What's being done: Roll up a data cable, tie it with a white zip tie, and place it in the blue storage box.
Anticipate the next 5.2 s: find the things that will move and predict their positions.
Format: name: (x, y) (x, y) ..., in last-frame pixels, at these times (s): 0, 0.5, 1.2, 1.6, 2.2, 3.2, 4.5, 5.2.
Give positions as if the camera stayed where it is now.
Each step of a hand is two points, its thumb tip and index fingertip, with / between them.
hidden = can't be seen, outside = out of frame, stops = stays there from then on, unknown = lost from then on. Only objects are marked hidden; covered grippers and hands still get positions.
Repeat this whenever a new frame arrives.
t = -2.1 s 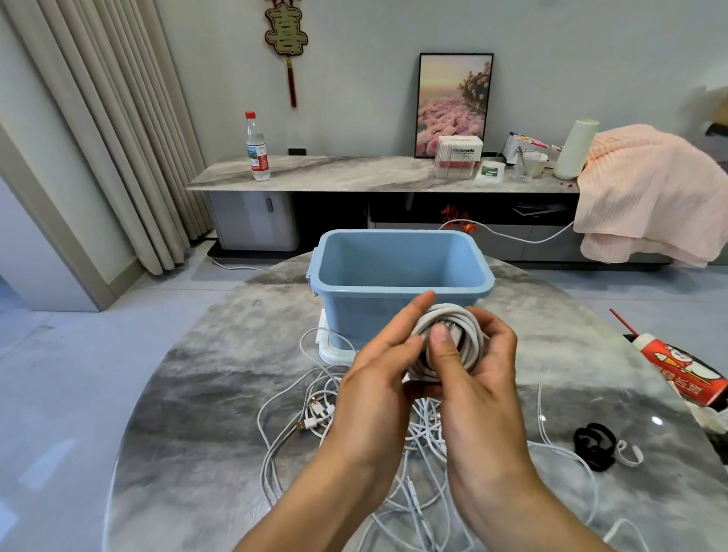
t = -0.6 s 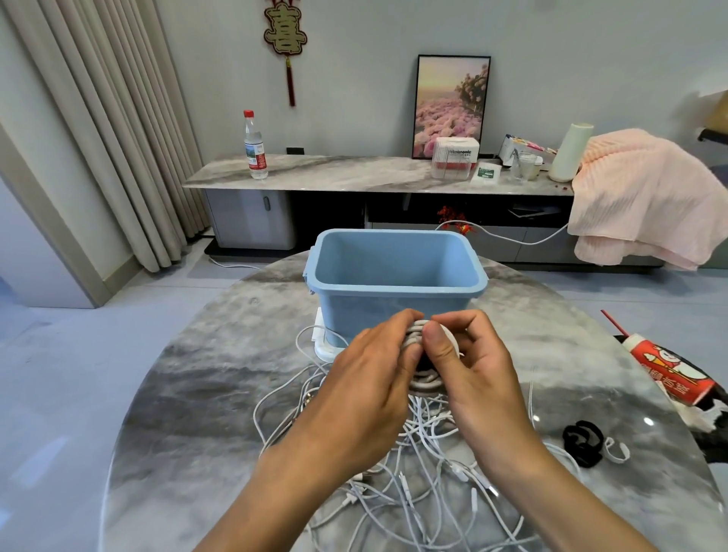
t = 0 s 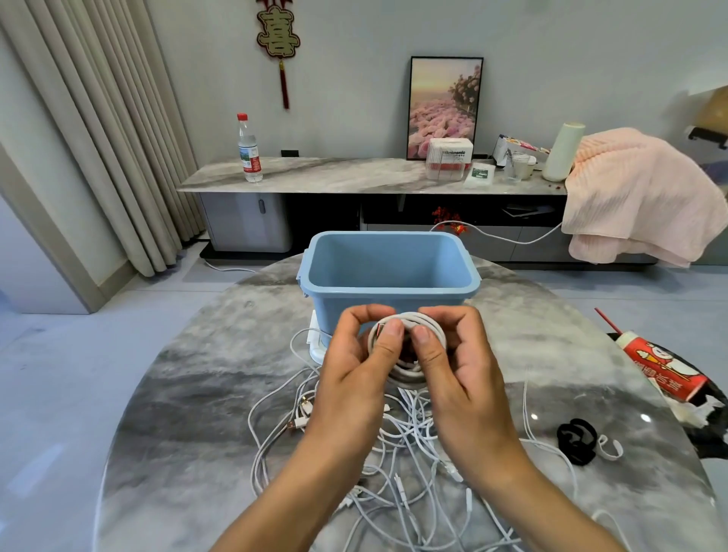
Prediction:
off-white coiled data cable: (406, 348) (415, 374) (421, 373) (411, 363) (387, 341) (433, 369) (436, 357) (412, 354)
white zip tie: hidden hidden hidden hidden (529, 389) (519, 380) (453, 336) (432, 341)
left hand: (400, 324)/(399, 314) (402, 344)/(419, 344) (404, 343)/(423, 346) (394, 334)/(411, 333) (370, 316)/(384, 315) (423, 343)/(435, 341) (424, 342)/(432, 336) (402, 334)/(413, 293)
right hand: (417, 328)/(416, 324) (420, 349)/(413, 352) (530, 420)/(529, 421) (509, 441)/(507, 445) (601, 414)/(605, 389) (517, 401)/(529, 396) (464, 318)/(458, 317) (451, 326)/(437, 319)

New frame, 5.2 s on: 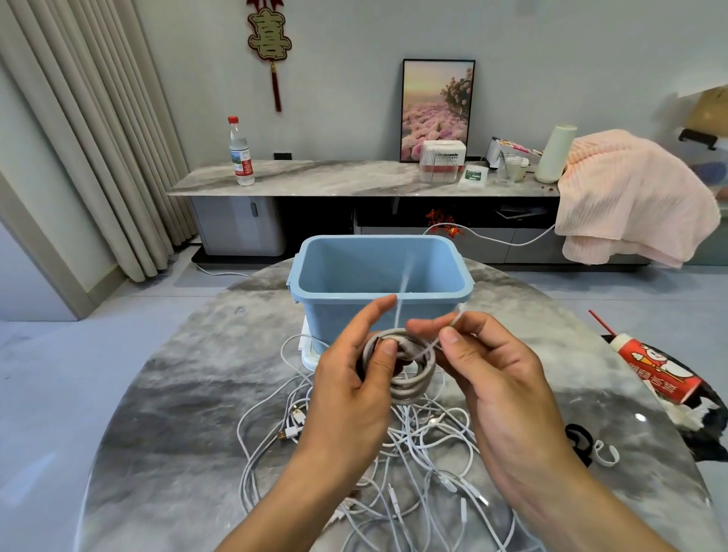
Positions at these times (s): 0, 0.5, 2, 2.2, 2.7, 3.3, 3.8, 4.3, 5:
off-white coiled data cable: (403, 364) (421, 373) (397, 342) (400, 342) (400, 344) (396, 339) (398, 340) (401, 363) (428, 377)
white zip tie: (423, 351) (434, 353) (394, 349) (397, 350) (399, 349) (395, 351) (396, 350) (409, 346) (453, 327)
left hand: (393, 343)/(403, 300) (410, 356)/(414, 298) (381, 332)/(404, 301) (380, 337)/(406, 306) (383, 334)/(407, 308) (374, 333)/(398, 304) (375, 336)/(400, 307) (387, 346)/(417, 313) (409, 348)/(434, 323)
right hand: (443, 335)/(428, 328) (447, 332)/(434, 333) (398, 369)/(384, 383) (398, 367)/(385, 387) (400, 366)/(386, 385) (398, 370)/(382, 387) (397, 369)/(384, 387) (403, 360)/(410, 349) (488, 299)/(499, 305)

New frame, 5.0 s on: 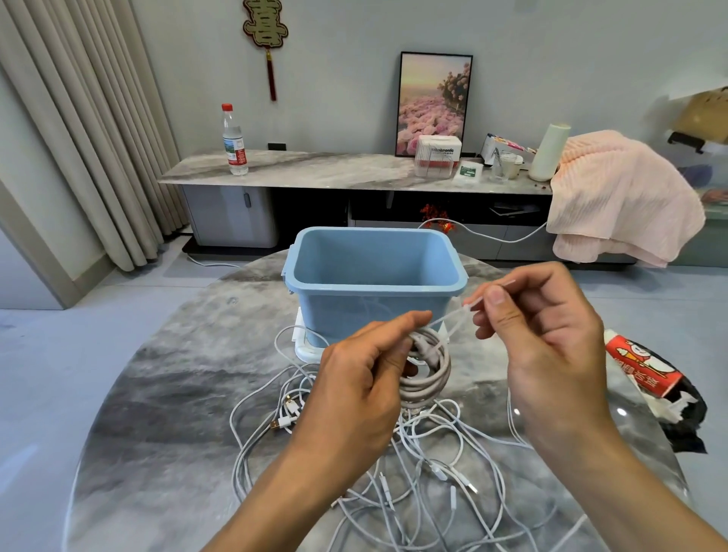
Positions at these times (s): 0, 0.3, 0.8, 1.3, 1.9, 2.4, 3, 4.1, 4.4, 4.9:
off-white coiled data cable: (424, 366) (432, 374) (417, 367) (404, 362) (402, 364) (400, 363) (402, 371) (427, 386) (430, 390) (402, 378)
white zip tie: (450, 318) (475, 324) (461, 296) (449, 298) (457, 331) (436, 323) (432, 325) (468, 288) (473, 291) (448, 336)
left hand: (406, 338)/(431, 314) (415, 347)/(442, 328) (396, 340)/(419, 320) (390, 337)/(407, 313) (400, 338)/(409, 329) (394, 339)/(402, 330) (402, 346)/(407, 336) (428, 361)/(448, 323) (428, 364)/(453, 340) (402, 369)/(402, 337)
right hand: (485, 291)/(496, 297) (532, 268)/(540, 275) (456, 304)/(444, 312) (412, 349)/(422, 328) (421, 343)/(428, 337) (422, 340)/(415, 328) (413, 357)/(417, 335) (435, 315)/(434, 330) (444, 310)/(438, 317) (440, 348)/(422, 324)

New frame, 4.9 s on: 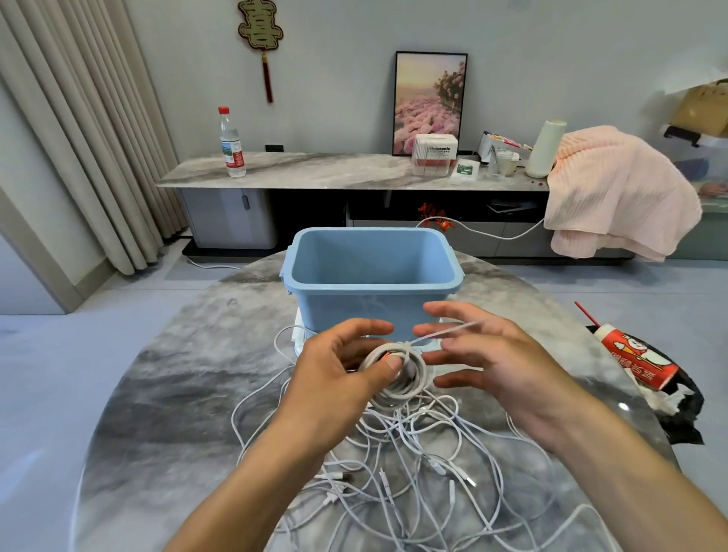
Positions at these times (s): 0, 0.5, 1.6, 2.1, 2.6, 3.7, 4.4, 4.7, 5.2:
off-white coiled data cable: (397, 373) (421, 316) hidden hidden hidden hidden hidden hidden hidden
white zip tie: (441, 331) (401, 256) hidden hidden hidden hidden hidden hidden hidden
white USB data cable: hidden hidden hidden (390, 285) (445, 253) (302, 340) (381, 299) (317, 335) (305, 337)
left hand: (397, 365)/(397, 333) (331, 322)/(338, 308) (316, 309)/(322, 296) (379, 338)/(373, 317) (351, 299)/(352, 322) (254, 253)/(272, 256) (362, 301)/(364, 325) (274, 265)/(291, 249) (290, 268)/(301, 244)
right hand: (434, 344)/(416, 321) (427, 316)/(434, 298) (373, 351)/(354, 347) (419, 293)/(405, 283) (534, 226)/(530, 218) (338, 395)/(306, 379) (400, 309)/(399, 330) (330, 370)/(328, 388) (331, 393)/(326, 383)

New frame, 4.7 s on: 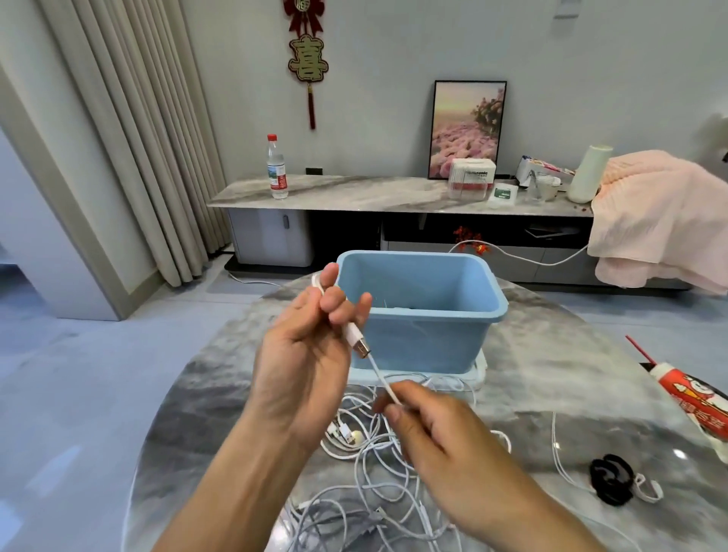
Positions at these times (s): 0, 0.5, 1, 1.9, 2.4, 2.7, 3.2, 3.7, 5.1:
white USB data cable: (372, 362) (362, 364) (464, 350) (421, 331) (421, 330) (346, 319) (444, 352) (393, 319) (413, 385)
left hand: (333, 292)/(350, 277) (351, 296)/(361, 273) (434, 345)/(436, 391) (435, 348)/(425, 371) (399, 315)/(414, 336) (346, 295)/(358, 272) (429, 345)/(439, 384) (370, 303)/(399, 289) (399, 307)/(411, 347)
right hand: (384, 398)/(380, 416) (387, 422)/(380, 411) (445, 367)/(481, 371) (435, 379)/(457, 389) (449, 344)/(439, 375) (375, 417)/(358, 430) (490, 331)/(489, 338) (411, 364)/(401, 390) (423, 377)/(438, 397)

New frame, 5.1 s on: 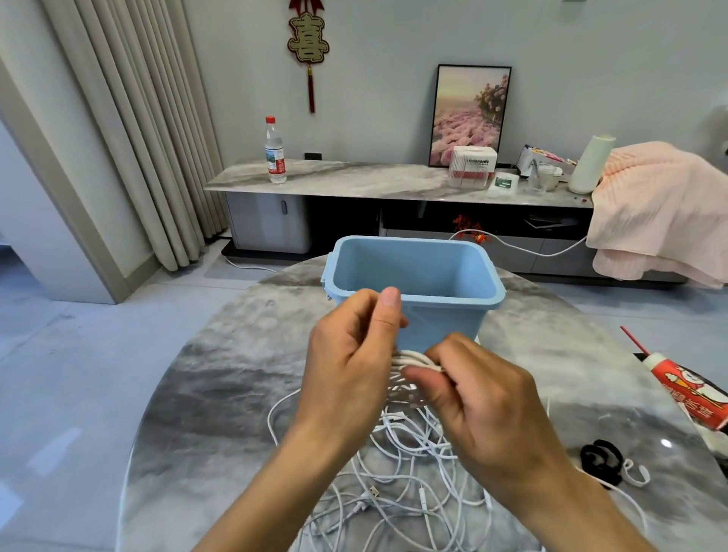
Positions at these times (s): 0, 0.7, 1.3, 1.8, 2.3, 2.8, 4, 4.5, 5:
white USB data cable: (409, 366) (422, 376) (430, 386) (423, 380) (419, 377) (428, 379) (447, 378) (430, 368) (431, 367)
white velcro strap: (636, 473) (636, 473) (636, 473) (639, 473) (613, 408) (520, 416) (465, 354) (467, 353) (470, 348)
left hand: (398, 288)/(409, 329) (446, 386)/(472, 359) (450, 436)/(474, 375) (434, 409)/(451, 365) (427, 404)/(461, 363) (441, 429)/(486, 374) (473, 440)/(483, 368) (448, 403)/(462, 360) (445, 400)/(460, 352)
right hand: (420, 358)/(434, 380) (455, 336)/(431, 378) (443, 363)/(491, 409) (647, 484)/(648, 484) (610, 419)/(626, 429) (453, 417)/(448, 412) (478, 359)/(485, 400) (471, 362)/(472, 359) (459, 381)/(472, 363)

